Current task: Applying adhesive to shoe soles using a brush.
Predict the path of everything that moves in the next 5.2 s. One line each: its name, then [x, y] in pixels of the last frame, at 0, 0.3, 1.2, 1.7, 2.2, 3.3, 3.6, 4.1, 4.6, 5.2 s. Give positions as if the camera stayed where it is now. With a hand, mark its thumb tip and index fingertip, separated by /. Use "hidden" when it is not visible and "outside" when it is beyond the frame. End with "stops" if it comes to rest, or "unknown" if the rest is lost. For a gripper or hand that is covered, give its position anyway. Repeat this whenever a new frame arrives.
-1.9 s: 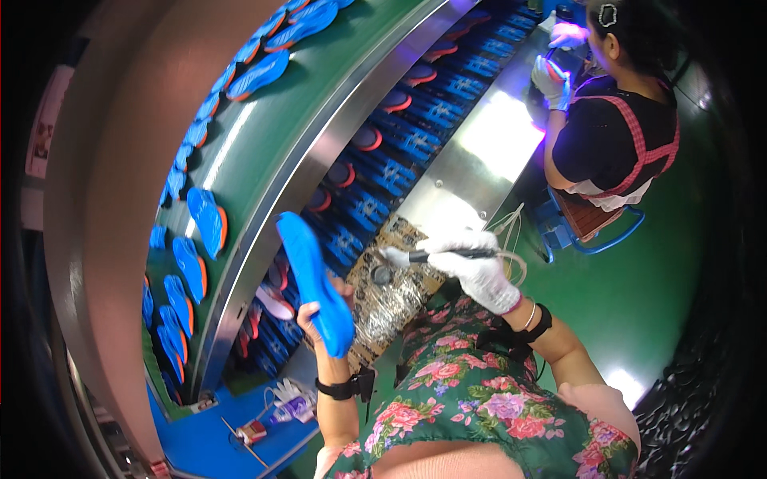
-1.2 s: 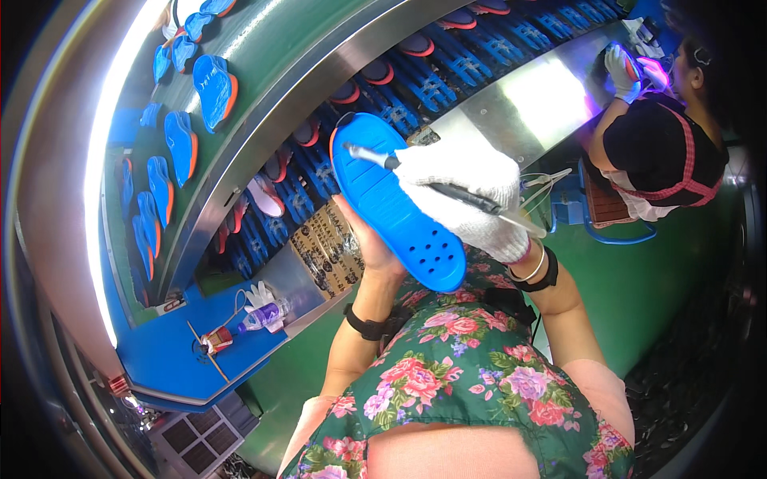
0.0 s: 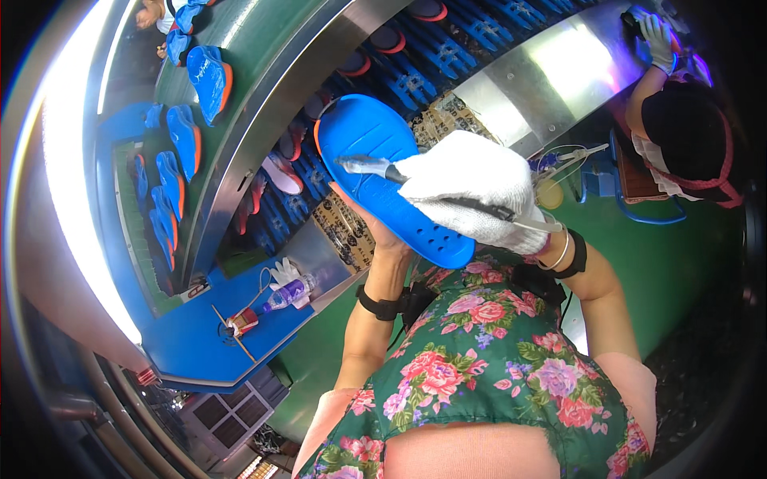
glue brush with black handle: [413, 181] [417, 193] [422, 267] [421, 244] [445, 253] [439, 187] [407, 152] [411, 165] [413, 210] [436, 246]
blue shoe sole with orange trim: [389, 182] [384, 177] [361, 171] [392, 173] [405, 178] [405, 179] [411, 181] [395, 172] [376, 144] [380, 151]
left hand: [332, 190]/[373, 150] [317, 189]/[385, 145] [299, 176]/[366, 134] [322, 147]/[415, 136] [339, 147]/[426, 145] [370, 201]/[416, 156] [383, 197]/[424, 164] [379, 186]/[419, 152] [347, 172]/[412, 125] [342, 162]/[411, 121]
right hand: [425, 211]/[410, 195] [436, 221]/[421, 207] [445, 284]/[434, 276] [447, 273]/[430, 267] [449, 264]/[440, 253] [454, 213]/[446, 199] [436, 189]/[410, 177] [435, 207]/[419, 191] [430, 220]/[418, 207] [454, 257]/[445, 251]

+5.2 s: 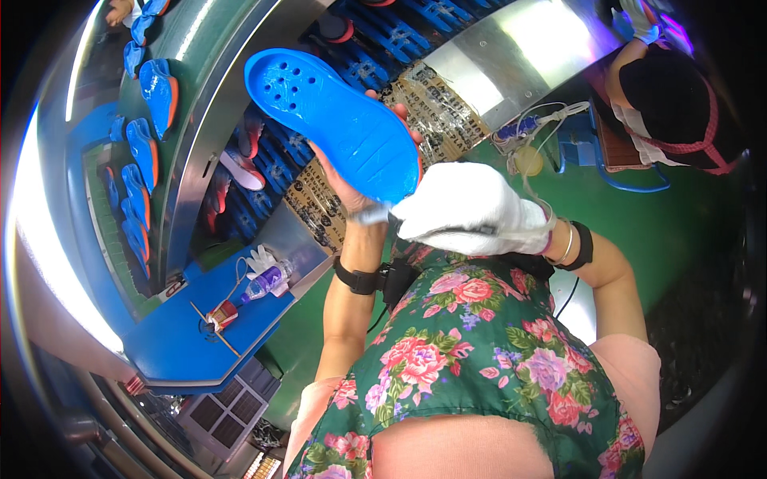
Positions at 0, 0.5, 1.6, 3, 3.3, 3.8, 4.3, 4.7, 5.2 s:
glue brush with black handle: [401, 217] [427, 199] [457, 105] [459, 148] [442, 149] [450, 139] [479, 143] [490, 132] [417, 145]
blue shoe sole with orange trim: [337, 125] [369, 124] [415, 131] [180, 76] [181, 60] [165, 62] stops
blue shoe sole with orange trim: hidden hidden hidden hidden hidden hidden outside [256, 55] [376, 146]
left hand: [299, 141]/[368, 92] [317, 145]/[393, 106] [369, 139]/[430, 124] [154, 137]/[207, 42] [172, 90]/[198, 37] outside outside [285, 85]/[253, 67] [298, 165]/[374, 107]
right hand: [422, 228]/[411, 222] [435, 223]/[427, 215] [464, 118]/[456, 108] [465, 149]/[454, 134] [444, 152]/[435, 140] [449, 141]/[442, 130] [478, 145]/[471, 134] [494, 138]/[491, 125] [428, 157]/[420, 139]

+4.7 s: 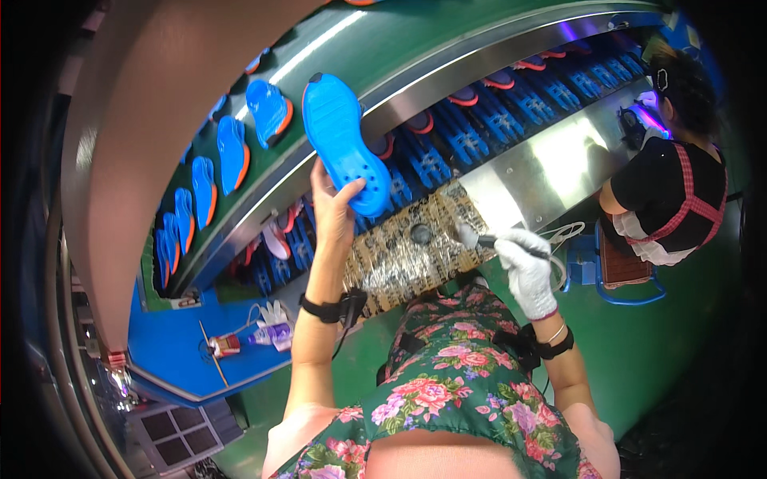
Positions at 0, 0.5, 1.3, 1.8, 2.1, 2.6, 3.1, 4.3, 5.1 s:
glue brush with black handle: [497, 243] [444, 239] [412, 219] [394, 258] [400, 263] [420, 275] [417, 291] [457, 250] [448, 248]
blue shoe sole with orange trim: [344, 144] [412, 240] [413, 251] [390, 242] [385, 240] [375, 234] [378, 228] [416, 243] [413, 237]
left hand: [360, 175]/[338, 152] [351, 238]/[417, 211] [365, 238]/[414, 217] [348, 243]/[398, 222] [340, 238]/[405, 221] [328, 234]/[398, 225] [324, 226]/[391, 208] [387, 222]/[429, 223] [386, 255]/[431, 229]
right hand: [500, 248]/[499, 238] [449, 248]/[446, 234] [425, 257]/[413, 239] [413, 273]/[402, 260] [414, 288]/[404, 275] [426, 296]/[419, 283] [430, 309]/[419, 301] [461, 259]/[456, 246] [453, 258]/[449, 245]

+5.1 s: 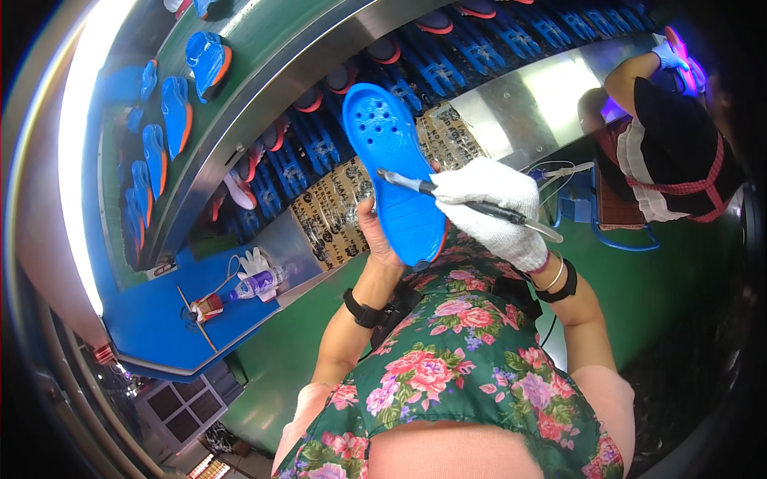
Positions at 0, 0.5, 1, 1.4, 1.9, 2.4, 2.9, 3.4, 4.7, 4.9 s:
glue brush with black handle: [441, 193] [399, 159] [407, 186] [411, 195] [404, 205] [428, 219] [423, 227] [428, 264] [447, 243] [488, 205]
blue shoe sole with orange trim: [395, 174] [402, 180] [386, 162] [366, 153] [363, 144] [375, 143] [415, 149] [419, 147] [372, 130] [304, 105]
left hand: [364, 196]/[415, 163] [380, 195]/[418, 172] [351, 179]/[411, 151] [341, 165]/[398, 135] [328, 159]/[395, 128] [331, 162]/[406, 134] [361, 154]/[429, 144] [364, 154]/[437, 142] [329, 145]/[399, 123] [246, 152]/[330, 82]
right hand: [447, 205]/[442, 189] [419, 203]/[397, 184] [424, 202]/[412, 184] [425, 207]/[417, 191] [423, 235]/[414, 227] [435, 237]/[429, 226] [445, 257]/[429, 248] [440, 271]/[434, 261] [454, 241]/[446, 228] [490, 205]/[482, 189]

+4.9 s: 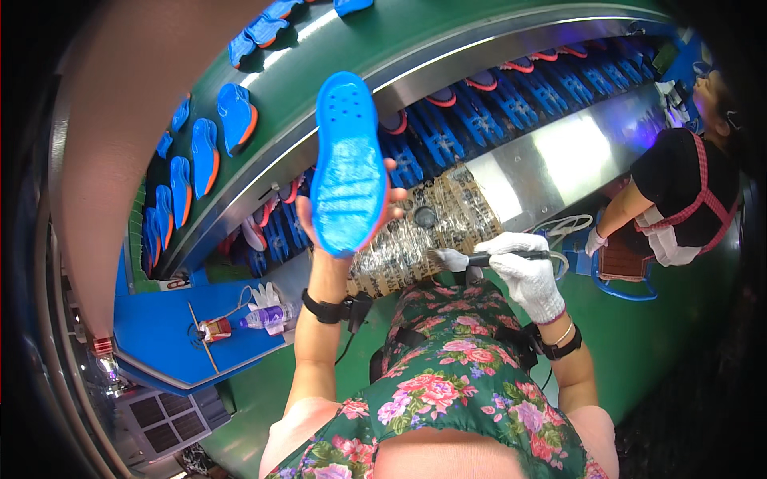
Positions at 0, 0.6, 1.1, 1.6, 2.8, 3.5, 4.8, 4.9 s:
glue brush with black handle: [489, 260] [465, 249] [470, 248] [499, 250] [462, 178] [447, 216] [441, 291] [443, 281]
blue shoe sole with orange trim: [349, 164] [284, 85] [290, 74] stops
blue shoe sole with orange trim: hidden hidden hidden [345, 68] [445, 227] [418, 235] [384, 218] [384, 219]
left hand: [290, 193]/[366, 144] [257, 106]/[305, 77] [362, 19]/[333, 5] [321, 97]/[308, 90] [382, 222]/[427, 194] [365, 223]/[412, 193] [329, 220]/[406, 209] [330, 220]/[407, 208]
right hand: [491, 260]/[485, 247] [465, 251]/[460, 239] [468, 251]/[466, 242] [498, 251]/[496, 241] [464, 242]/[455, 219] [454, 244]/[446, 231] [450, 308]/[444, 294] [451, 301]/[445, 287]

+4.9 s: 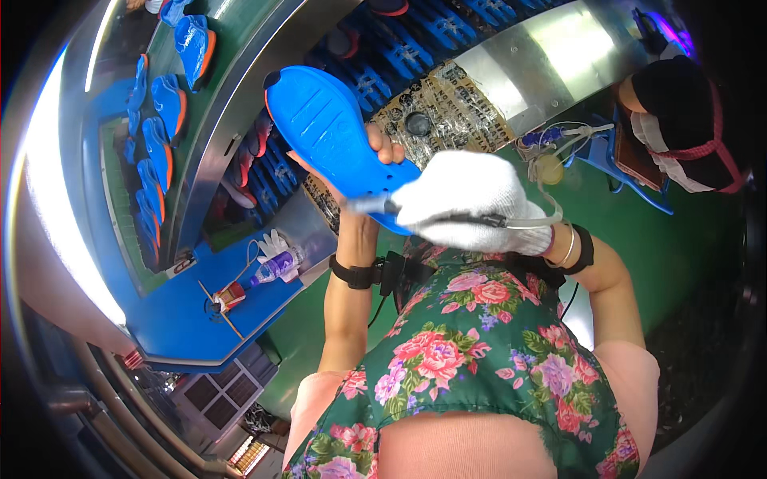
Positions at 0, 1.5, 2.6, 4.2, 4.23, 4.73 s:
glue brush with black handle: [405, 210] [451, 152] [412, 94] [412, 195] [415, 210] [436, 206]
blue shoe sole with orange trim: [338, 146] [404, 146] [409, 145] [363, 134] [363, 134] [373, 125]
left hand: [284, 163]/[358, 128] [371, 134]/[414, 123] [382, 165]/[423, 131] [326, 153]/[394, 112] [323, 155]/[395, 112] [326, 149]/[411, 114]
right hand: [421, 232]/[405, 219] [456, 169]/[450, 152] [438, 144]/[412, 125] [437, 219]/[428, 215] [437, 228]/[427, 224] [443, 231]/[436, 223]

